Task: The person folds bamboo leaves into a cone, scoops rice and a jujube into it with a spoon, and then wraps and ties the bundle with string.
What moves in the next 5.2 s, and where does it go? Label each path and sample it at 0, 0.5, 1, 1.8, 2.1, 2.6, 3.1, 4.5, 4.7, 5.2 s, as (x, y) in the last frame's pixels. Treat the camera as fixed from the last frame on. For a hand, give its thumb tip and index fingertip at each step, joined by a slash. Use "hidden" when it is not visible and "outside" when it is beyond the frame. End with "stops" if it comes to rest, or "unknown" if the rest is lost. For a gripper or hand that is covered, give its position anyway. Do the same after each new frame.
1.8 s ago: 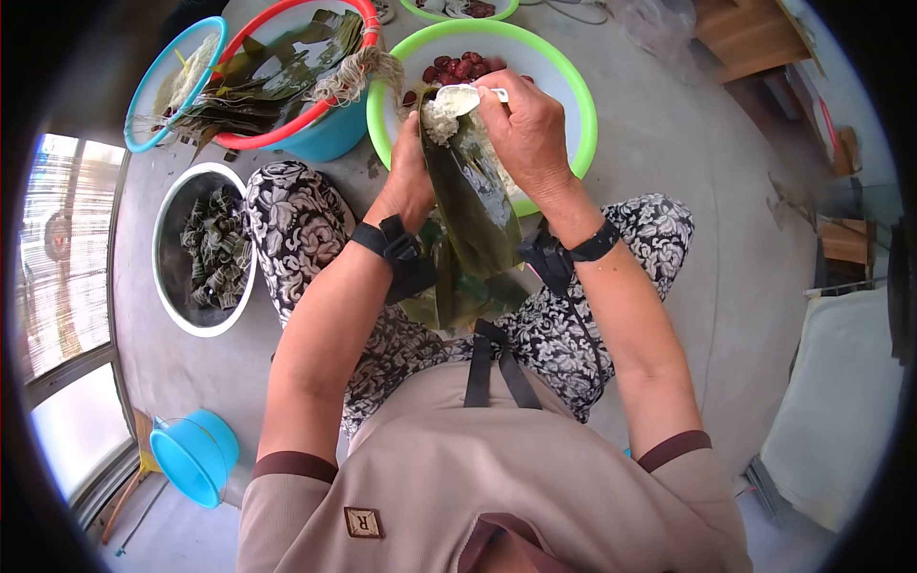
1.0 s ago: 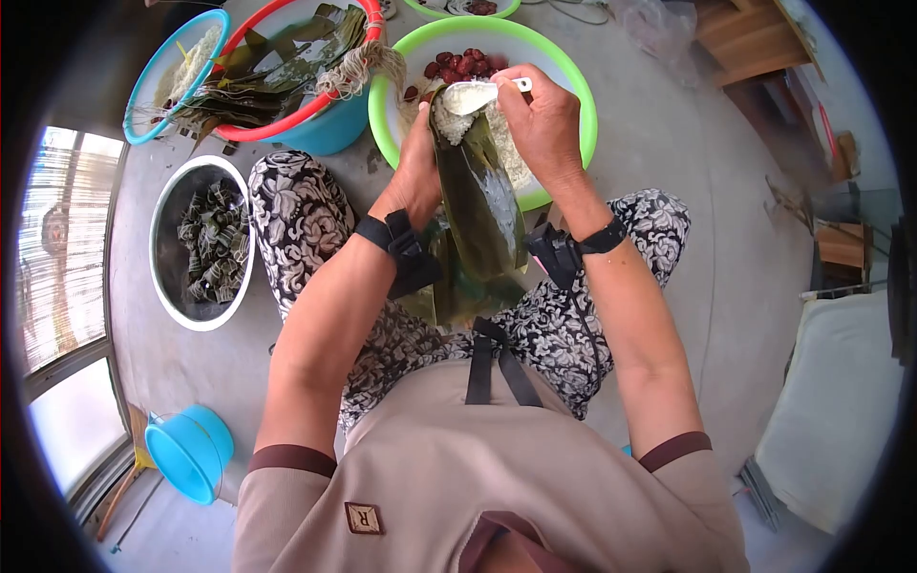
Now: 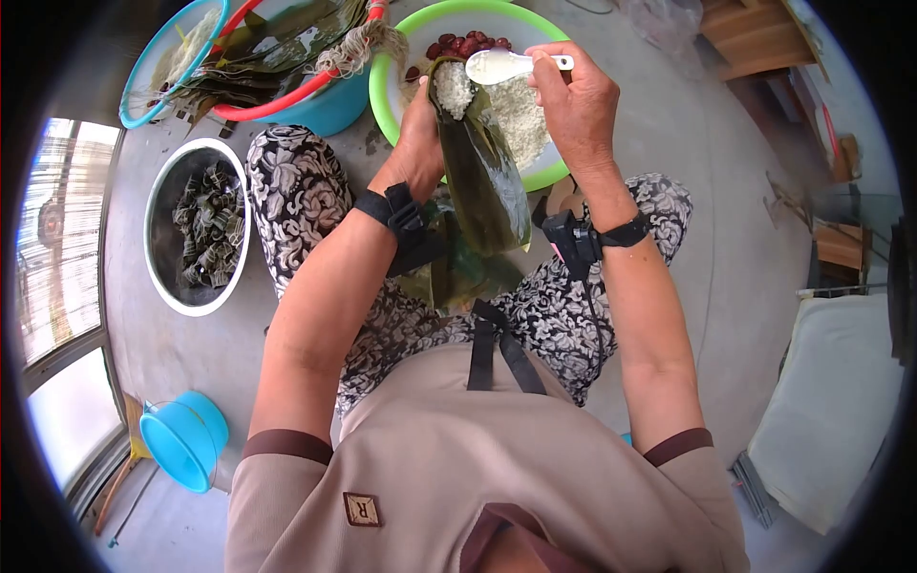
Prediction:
bamboo leaf cone: (473, 148) (467, 149) (419, 147) (416, 145) (430, 143) (444, 146) (441, 147) (475, 137) (475, 139) (480, 145)
white plastic spoon: (510, 64) (515, 67) (511, 124) (527, 85) (504, 39) (494, 42) (505, 56) (496, 46) (492, 46) (483, 58)
red jujube: hidden hidden hidden hidden hidden (489, 57) (490, 69) (449, 67) (448, 70) (451, 80)
left hand: (429, 70)/(476, 71) (434, 74)/(466, 77) (387, 67)/(417, 70) (392, 69)/(408, 65) (383, 68)/(422, 63) (408, 70)/(430, 67) (394, 68)/(432, 68) (414, 68)/(457, 62) (416, 65)/(463, 61) (423, 70)/(470, 68)
right hand: (539, 57)/(535, 55) (545, 63)/(536, 60) (525, 112)/(523, 110) (545, 78)/(540, 78) (517, 37)/(512, 33) (505, 39)/(501, 33) (518, 48)/(513, 49) (524, 39)/(513, 36) (525, 36)/(512, 34) (506, 45)/(498, 42)

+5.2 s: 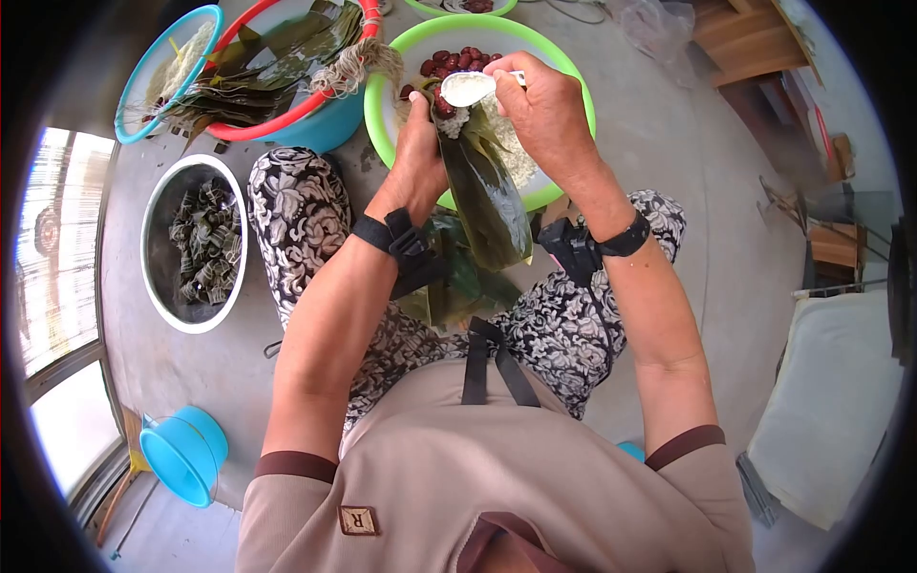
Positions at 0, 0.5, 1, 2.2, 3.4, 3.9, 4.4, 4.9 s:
bamboo leaf cone: (474, 169) (464, 170) (446, 173) (472, 175) (474, 175) (474, 177) (477, 182) (476, 174)
white plastic spoon: (477, 86) (503, 77) (533, 139) (473, 99) (469, 110) (483, 102) (484, 96) (531, 100)
red jujube: (444, 103) (437, 105) (420, 108) hidden hidden hidden hidden hidden
left hand: (417, 94)/(463, 90) (409, 98)/(456, 96) (396, 102)/(435, 98) (414, 102)/(458, 96) (414, 102)/(459, 97) (415, 100)/(463, 94) (424, 99)/(468, 97) (422, 96)/(470, 94)
right hand: (501, 73)/(492, 69) (536, 73)/(524, 70) (544, 130)/(540, 131) (498, 109)/(495, 98) (498, 110)/(492, 106) (518, 102)/(507, 103) (519, 89)/(506, 86) (561, 112)/(554, 101)

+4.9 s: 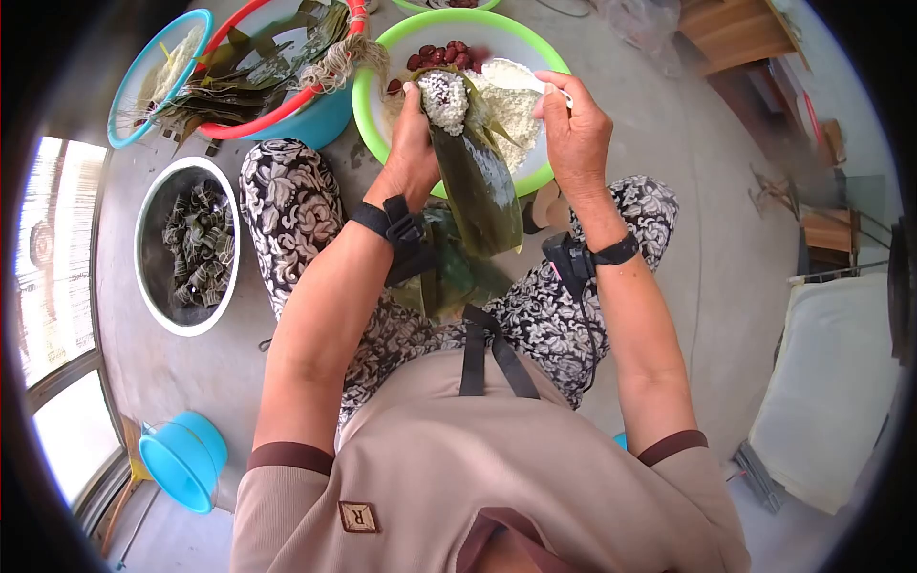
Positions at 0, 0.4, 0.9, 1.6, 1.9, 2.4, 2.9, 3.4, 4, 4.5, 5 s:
bamboo leaf cone: (467, 158) (468, 159) (468, 159) (474, 153) (477, 143) (494, 125) (488, 149) (485, 151) (478, 146) (457, 129) (453, 126)
white plastic spoon: (520, 79) (502, 85) (496, 77) hidden hidden hidden hidden hidden hidden hidden hidden
left hand: (410, 81)/(458, 78) (413, 80)/(464, 79) (414, 80)/(461, 78) (424, 78)/(470, 78) (427, 66)/(477, 69) (438, 36)/(483, 44) (443, 58)/(479, 66) (443, 62)/(474, 74) (441, 64)/(471, 77) (405, 52)/(436, 61) (400, 52)/(427, 59)
right hand: (551, 90)/(543, 80) (537, 86)/(524, 77) (536, 81)/(520, 79) (514, 94)/(496, 67) (525, 79)/(518, 98) (523, 93)/(525, 97) (520, 97)/(497, 75) (515, 105)/(483, 80) (522, 93)/(504, 67) (504, 115)/(505, 84) (497, 124)/(498, 73)

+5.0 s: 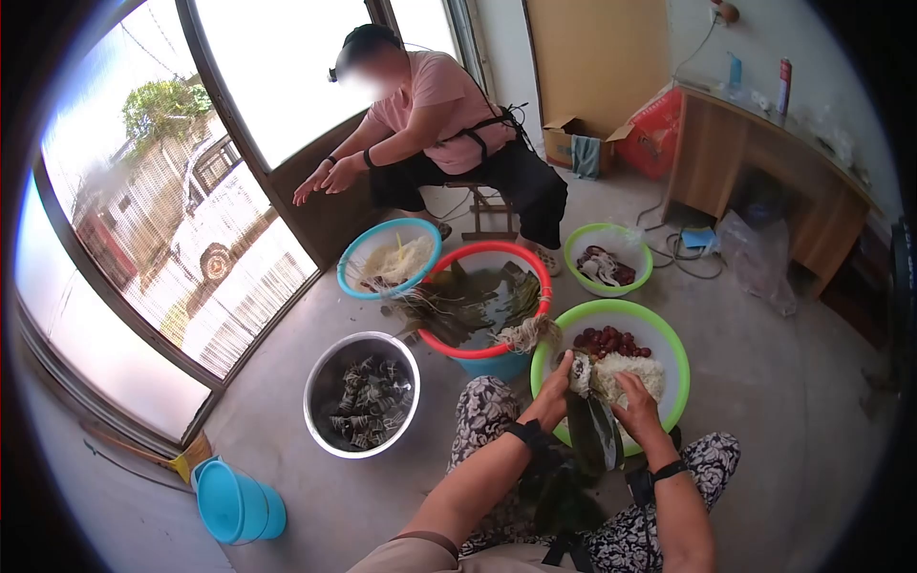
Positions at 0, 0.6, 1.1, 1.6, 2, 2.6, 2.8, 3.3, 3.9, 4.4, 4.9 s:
bamboo leaf cone: (589, 405) (593, 407) (591, 407) (590, 411) (602, 403) (607, 400) (605, 404) (613, 381) (626, 353) (624, 340) (628, 334)
left hand: (569, 350)/(584, 357) (572, 350)/(589, 357) (575, 351)/(590, 359) (574, 351)/(591, 357) (585, 354)/(600, 359) (581, 347)/(600, 355) (580, 346)/(599, 353) (597, 355)/(614, 364) (622, 362)/(631, 356) (617, 354)/(628, 350) (618, 348)/(628, 337)
right hand: (614, 408)/(620, 375) (609, 403)/(616, 371) (616, 404)/(604, 383) (611, 412)/(605, 408) (620, 404)/(613, 401) (614, 402)/(617, 380) (612, 405)/(616, 374) (614, 395)/(618, 377) (633, 362)/(642, 353) (634, 351)/(643, 344) (636, 344)/(645, 339)

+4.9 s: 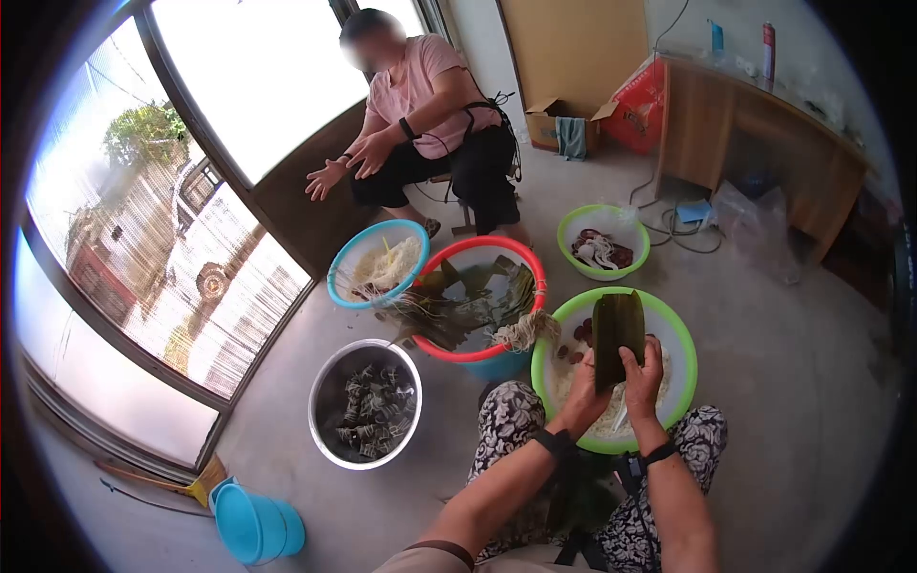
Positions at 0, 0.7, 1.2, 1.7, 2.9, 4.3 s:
bamboo leaf cone: (616, 340) (613, 341) (603, 346) (602, 340) (602, 347) (600, 355)
right hand: (624, 349)/(631, 343) (623, 348)/(628, 343) (619, 354)/(633, 341) (610, 359)/(615, 350) (605, 367)/(614, 351) (610, 370)/(614, 352)

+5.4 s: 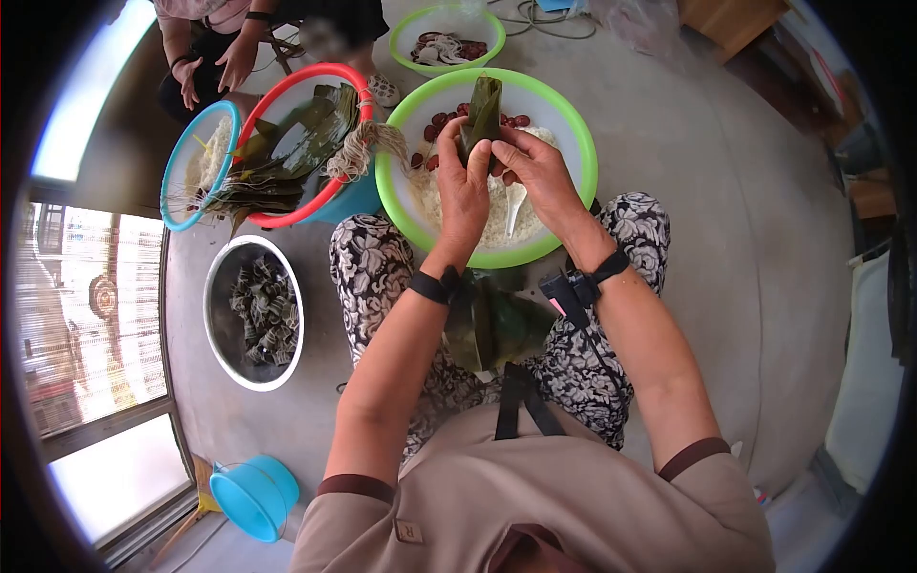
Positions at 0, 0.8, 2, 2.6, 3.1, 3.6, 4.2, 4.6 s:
bamboo leaf cone: (481, 123) (487, 119) (481, 97) (492, 106) (494, 106) (493, 112) (483, 108) (478, 107)
left hand: (484, 141)/(475, 126) (482, 142)/(477, 128) (469, 114)/(462, 107) (474, 122)/(468, 117) (476, 123)/(472, 119) (475, 125)/(477, 122) (466, 124)/(471, 116) (467, 124)/(458, 99)
right hand: (498, 145)/(487, 130) (500, 139)/(489, 133) (495, 116)/(481, 116) (496, 124)/(482, 131) (497, 124)/(483, 129) (496, 127)/(479, 128) (490, 126)/(471, 124) (487, 124)/(470, 126)

